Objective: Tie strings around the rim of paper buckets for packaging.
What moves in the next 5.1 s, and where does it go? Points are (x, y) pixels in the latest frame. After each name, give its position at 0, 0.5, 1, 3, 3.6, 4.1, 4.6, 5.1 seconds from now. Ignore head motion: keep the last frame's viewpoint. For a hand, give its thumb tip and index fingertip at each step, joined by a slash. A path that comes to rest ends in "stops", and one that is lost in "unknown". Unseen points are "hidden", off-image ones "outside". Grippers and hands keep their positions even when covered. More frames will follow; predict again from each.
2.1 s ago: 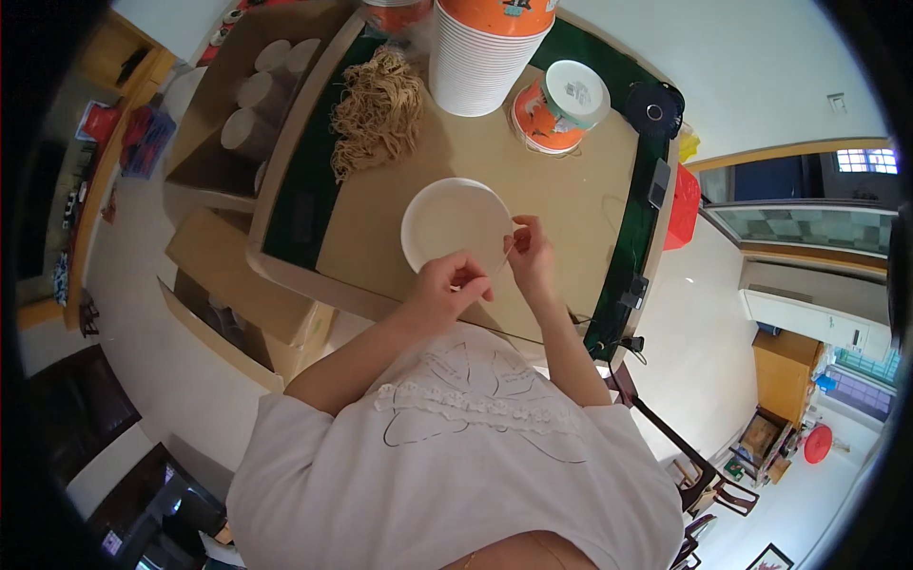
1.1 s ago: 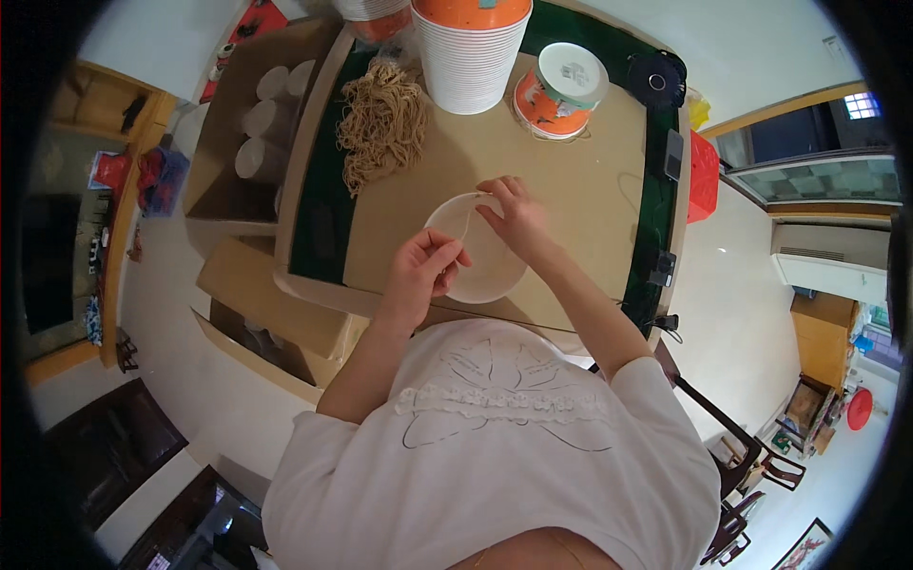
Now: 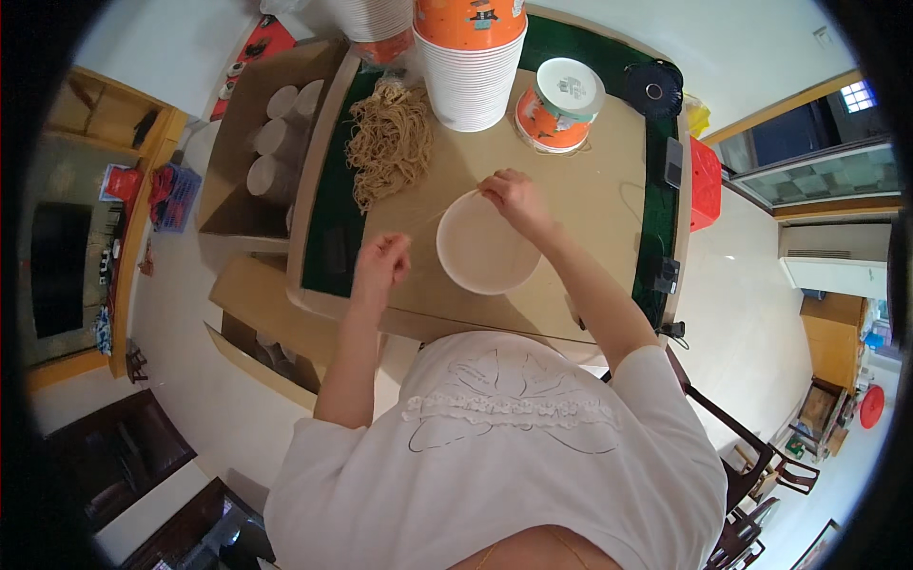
piece of tan twine: (439, 214) (470, 252) (491, 289) (499, 246) (506, 247) (516, 255) (529, 256) (514, 245)
left hand: (404, 237)/(405, 241) (466, 274)/(484, 272) (493, 309)/(495, 306) (494, 257)/(501, 245) (501, 253)/(509, 240) (513, 256)/(524, 243) (513, 252)/(510, 249) (507, 269)/(499, 253)
right hand: (485, 195)/(485, 191) (490, 324)/(483, 324) (561, 269)/(554, 261) (513, 248)/(512, 246) (523, 247)/(523, 244) (528, 252)/(526, 247) (539, 259)/(538, 253) (519, 248)/(521, 244)

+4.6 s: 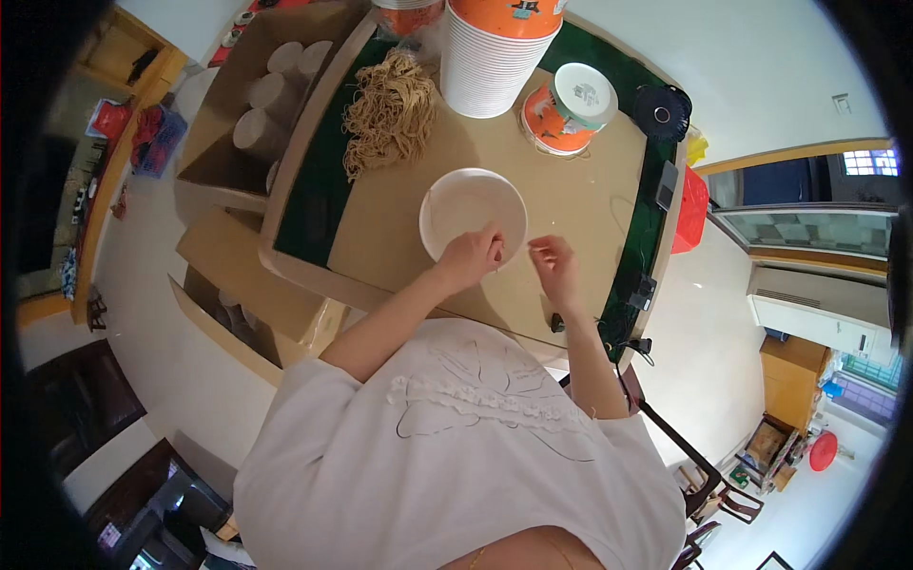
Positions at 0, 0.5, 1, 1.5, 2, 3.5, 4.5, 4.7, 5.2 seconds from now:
piece of tan twine: (515, 252) (502, 240) (500, 240) (505, 244) (509, 243) (511, 240) (504, 234) stops
right hand: (525, 257)/(525, 251) (508, 243)/(509, 239) (507, 246)/(507, 242) (511, 247)/(514, 246) (518, 244)/(516, 241) (515, 241)/(517, 236) (508, 234)/(509, 233) stops

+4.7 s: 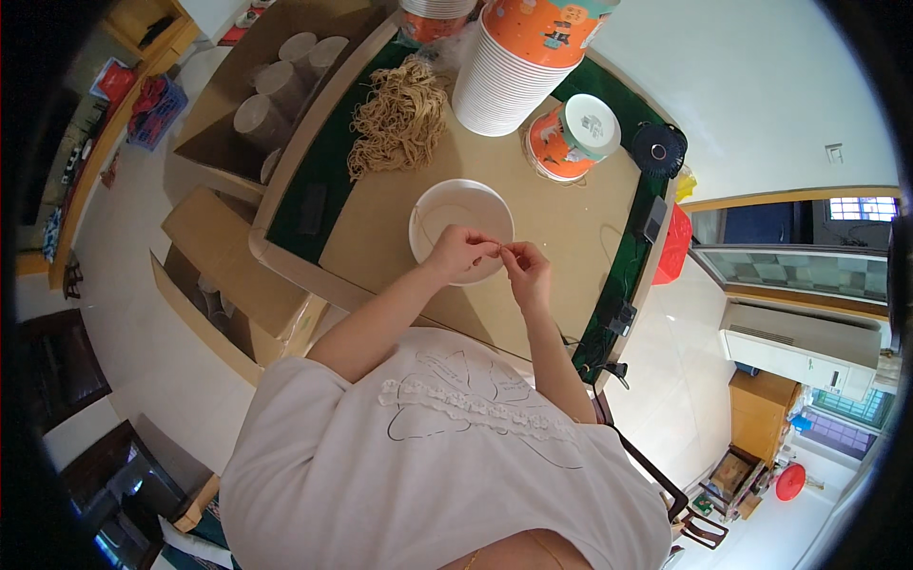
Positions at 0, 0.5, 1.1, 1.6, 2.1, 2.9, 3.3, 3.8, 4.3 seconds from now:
left hand: (493, 248)/(496, 249) (492, 247)/(493, 245) (488, 245)/(488, 245) (485, 240)/(488, 241) (486, 242)/(488, 243) (486, 239)/(486, 240) (481, 232)/(481, 236) (488, 238)/(486, 238) (506, 250)/(501, 250)

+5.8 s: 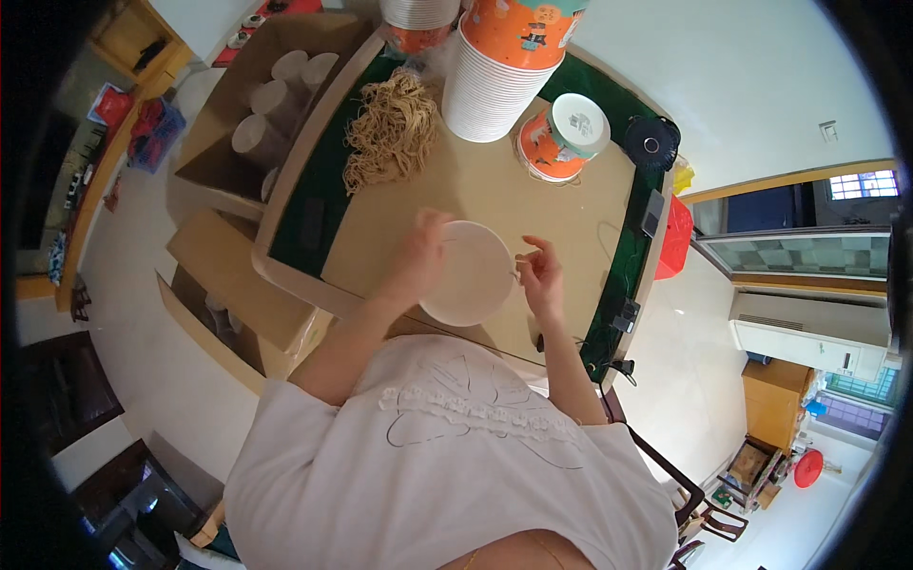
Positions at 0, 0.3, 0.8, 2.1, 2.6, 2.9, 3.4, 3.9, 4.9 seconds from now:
orange paper bucket: (465, 272) (464, 295) (489, 288) (568, 134) stops
orange paper bucket: (521, 27) (521, 27) (521, 27) (535, 11) outside outside (475, 250) (467, 248) (467, 248)
orange paper bucket: hidden hidden hidden hidden (542, 8) (542, 8) (542, 8) (517, 9) (565, 237)
left hand: (452, 245)/(455, 233) (436, 244)/(436, 255) (456, 248)/(460, 260) (528, 12)/outside outside outside (408, 250)/(415, 248) (442, 446)/(481, 460) (640, 516)/(652, 510)
right hand: (520, 260)/(521, 248) (511, 259)/(504, 264) (533, 267)/(520, 267) (823, 412)/(864, 418) unknown

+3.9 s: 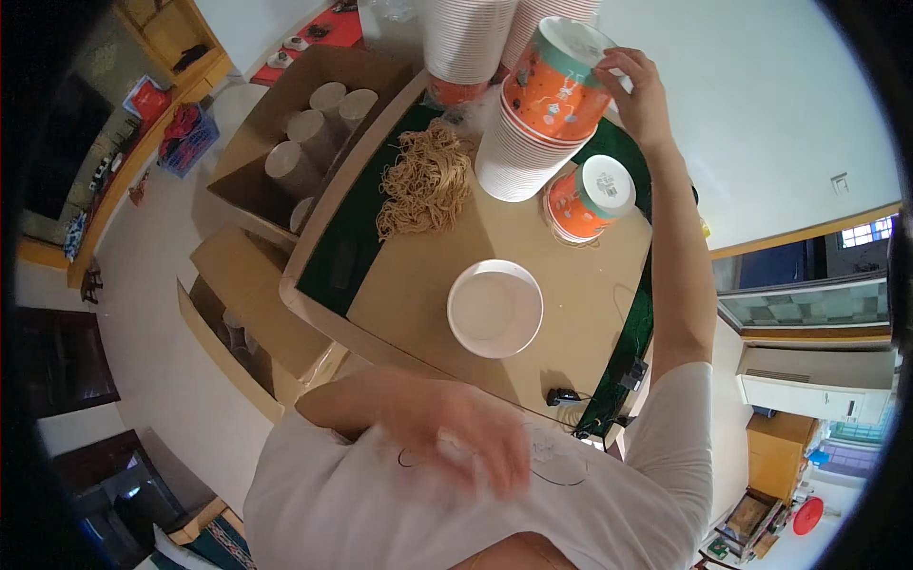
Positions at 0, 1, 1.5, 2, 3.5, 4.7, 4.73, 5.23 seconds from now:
orange paper bucket: (495, 308) (495, 308) (495, 308) (495, 308) (495, 308) (453, 304) (449, 305) (440, 309)
orange paper bucket: (558, 80) (582, 298) (579, 315) stops
piece of tan twine: hidden hidden hidden (417, 139) (495, 382) (502, 357) (501, 357) (499, 347)
left hand: (467, 487)/(503, 500) (632, 553)/(643, 549) (415, 225)/(413, 220) (410, 134)/(410, 135) (428, 369)/(426, 367) (427, 349)/(434, 339) (430, 349)/(438, 338) (495, 334)/(496, 335)
right hand: (601, 74)/(603, 65) (603, 323)/(594, 313) (621, 322)/(616, 318) (650, 354)/(652, 343) (558, 395)/(558, 397) (536, 350)/(538, 355) (534, 350)/(536, 355) (505, 342)/(508, 346)

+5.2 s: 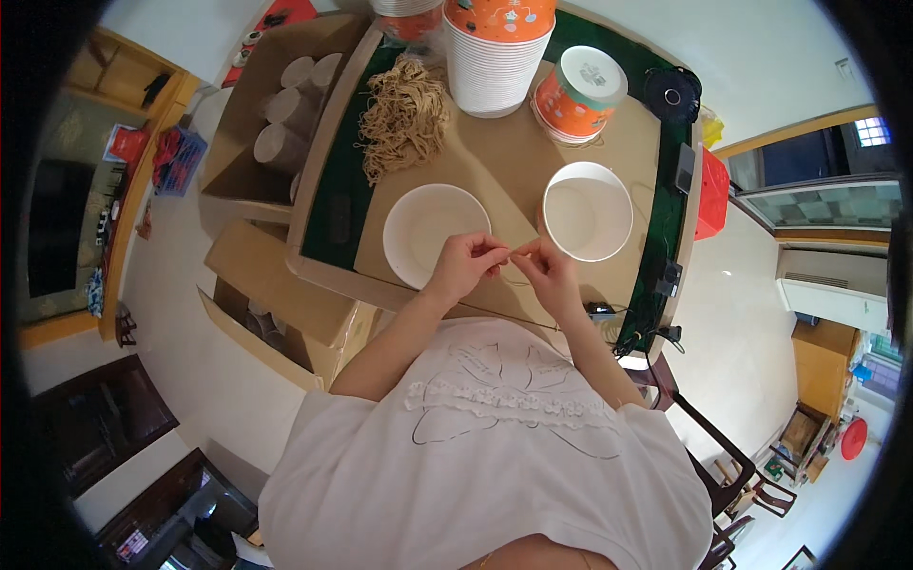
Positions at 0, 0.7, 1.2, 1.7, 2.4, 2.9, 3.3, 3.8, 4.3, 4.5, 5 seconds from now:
orange paper bucket: (437, 235) (437, 235) (434, 236) (440, 223) (453, 224) (455, 223) (460, 223) (469, 234) (467, 243) (467, 242) (465, 234)
piece of tan twine: (509, 265) (516, 267) (506, 262) (485, 230) (504, 235) (504, 239) (509, 254) (504, 263) (508, 257) (501, 243) (511, 244)
left hand: (503, 252)/(504, 253) (512, 262)/(509, 243) (485, 233)/(473, 217) (475, 239)/(475, 216) (497, 251)/(497, 221) (497, 250)/(499, 220) (498, 247)/(504, 239) (493, 240)/(493, 236) (500, 245)/(502, 245) (497, 239)/(497, 237) (508, 266)/(510, 255)
right hand: (515, 259)/(519, 262) (524, 245)/(524, 250) (515, 239)/(517, 239) (489, 229)/(491, 220) (507, 235)/(511, 233) (507, 239)/(512, 234) (512, 247)/(516, 244) (512, 269)/(515, 258) (512, 236)/(504, 227) (505, 240)/(505, 233) (513, 229)/(513, 229)

